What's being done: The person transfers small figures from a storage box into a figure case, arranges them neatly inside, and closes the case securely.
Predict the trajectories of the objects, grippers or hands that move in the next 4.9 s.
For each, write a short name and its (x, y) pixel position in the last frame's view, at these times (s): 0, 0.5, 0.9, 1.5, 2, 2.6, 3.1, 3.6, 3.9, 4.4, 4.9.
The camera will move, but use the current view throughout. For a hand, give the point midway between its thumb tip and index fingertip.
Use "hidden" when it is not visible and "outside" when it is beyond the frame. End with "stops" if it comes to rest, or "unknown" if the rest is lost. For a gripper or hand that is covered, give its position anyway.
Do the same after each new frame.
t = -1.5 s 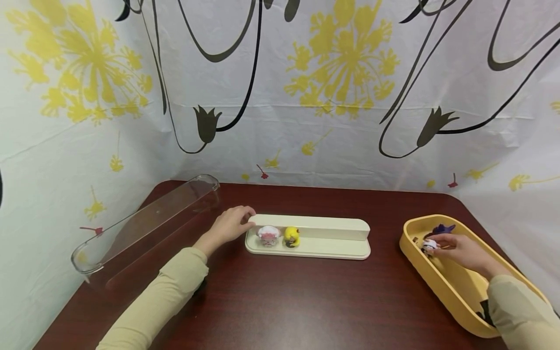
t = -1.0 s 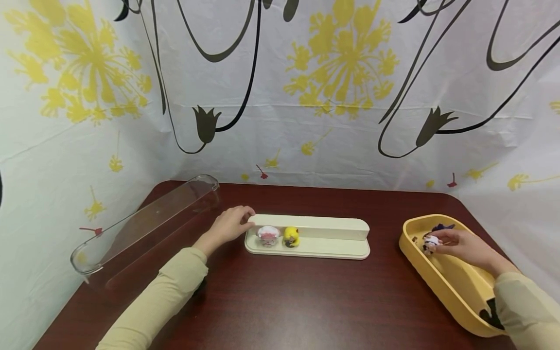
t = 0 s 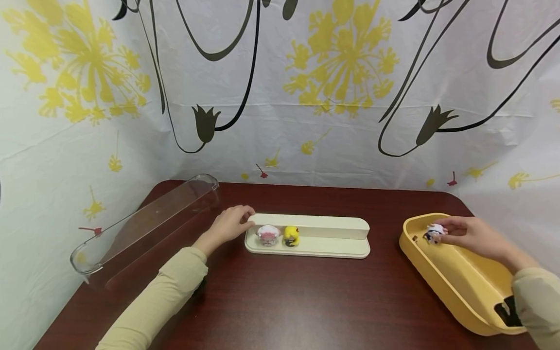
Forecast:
white and blue figure: (435, 233) (431, 227) (422, 222) (402, 219) (380, 221) (354, 229) (339, 236) (323, 239) (315, 240) stops
right hand: (441, 233) (434, 226) (425, 221) (406, 218) (383, 221) (357, 230) (341, 238) (326, 241) (319, 241) stops

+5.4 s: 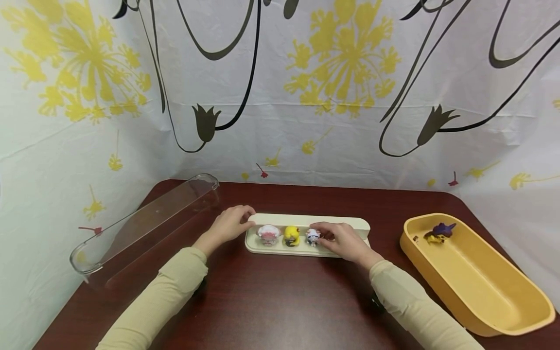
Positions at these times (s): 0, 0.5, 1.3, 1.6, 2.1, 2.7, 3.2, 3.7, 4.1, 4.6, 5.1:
right hand: (318, 235) (320, 235) (347, 215) (367, 208) (403, 206) (444, 212) (442, 234) (437, 242) (433, 245) (428, 243) (423, 238)

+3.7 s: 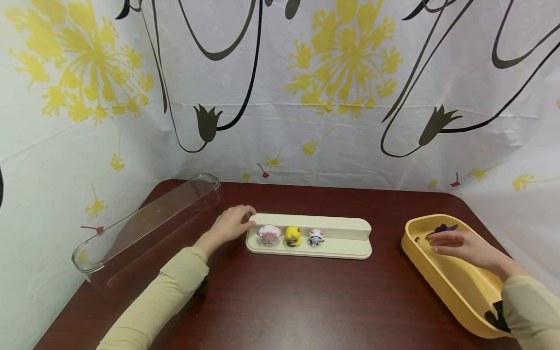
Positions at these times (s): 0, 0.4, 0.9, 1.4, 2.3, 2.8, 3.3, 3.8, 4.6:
figure with orange-red headgear: (417, 239) (417, 239) (417, 239) (417, 239) (418, 237) (419, 237) (420, 237) (423, 236) (421, 220)
right hand: (438, 243) (434, 246) (430, 244) (424, 238) (418, 237) (418, 238) (419, 238) (428, 231) (425, 215)

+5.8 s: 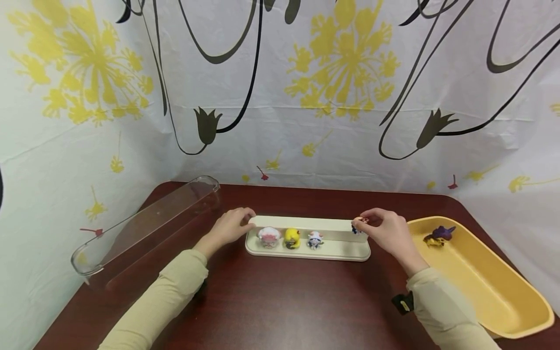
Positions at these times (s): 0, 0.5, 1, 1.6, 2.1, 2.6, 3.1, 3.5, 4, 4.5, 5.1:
figure with orange-red headgear: (359, 226) (341, 237) (337, 241) stops
right hand: (362, 221) (344, 235) (341, 239) (340, 238) (341, 237) (354, 227) (378, 211) (404, 203) (434, 203) (451, 209) (457, 218)

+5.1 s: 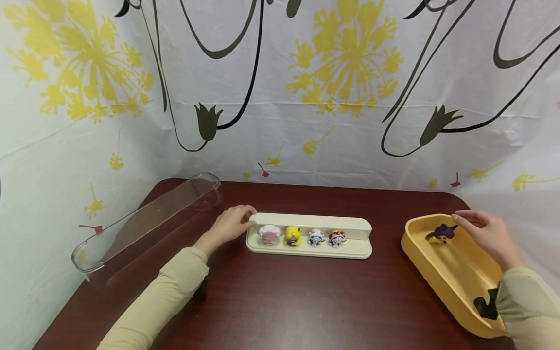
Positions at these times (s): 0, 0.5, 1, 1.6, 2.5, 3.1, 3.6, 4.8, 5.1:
purple and yellow figure: (443, 232) (443, 232) (443, 232) (443, 232) (444, 232) (442, 231) (443, 222) (415, 208) (399, 213)
right hand: (460, 217) (460, 223) (459, 224) (453, 226) (449, 231) (449, 229) (449, 221) (421, 205) (405, 210)

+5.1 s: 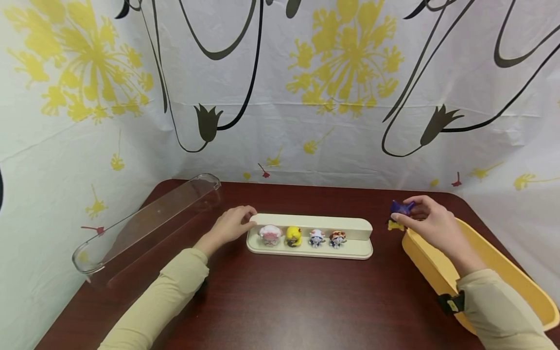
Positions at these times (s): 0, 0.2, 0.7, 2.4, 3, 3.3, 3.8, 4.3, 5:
purple and yellow figure: (400, 213) (390, 216) (372, 226) (360, 237) stops
right hand: (406, 210) (395, 214) (377, 224) (366, 234) (366, 232) (368, 231) (386, 226) (383, 237) (375, 247)

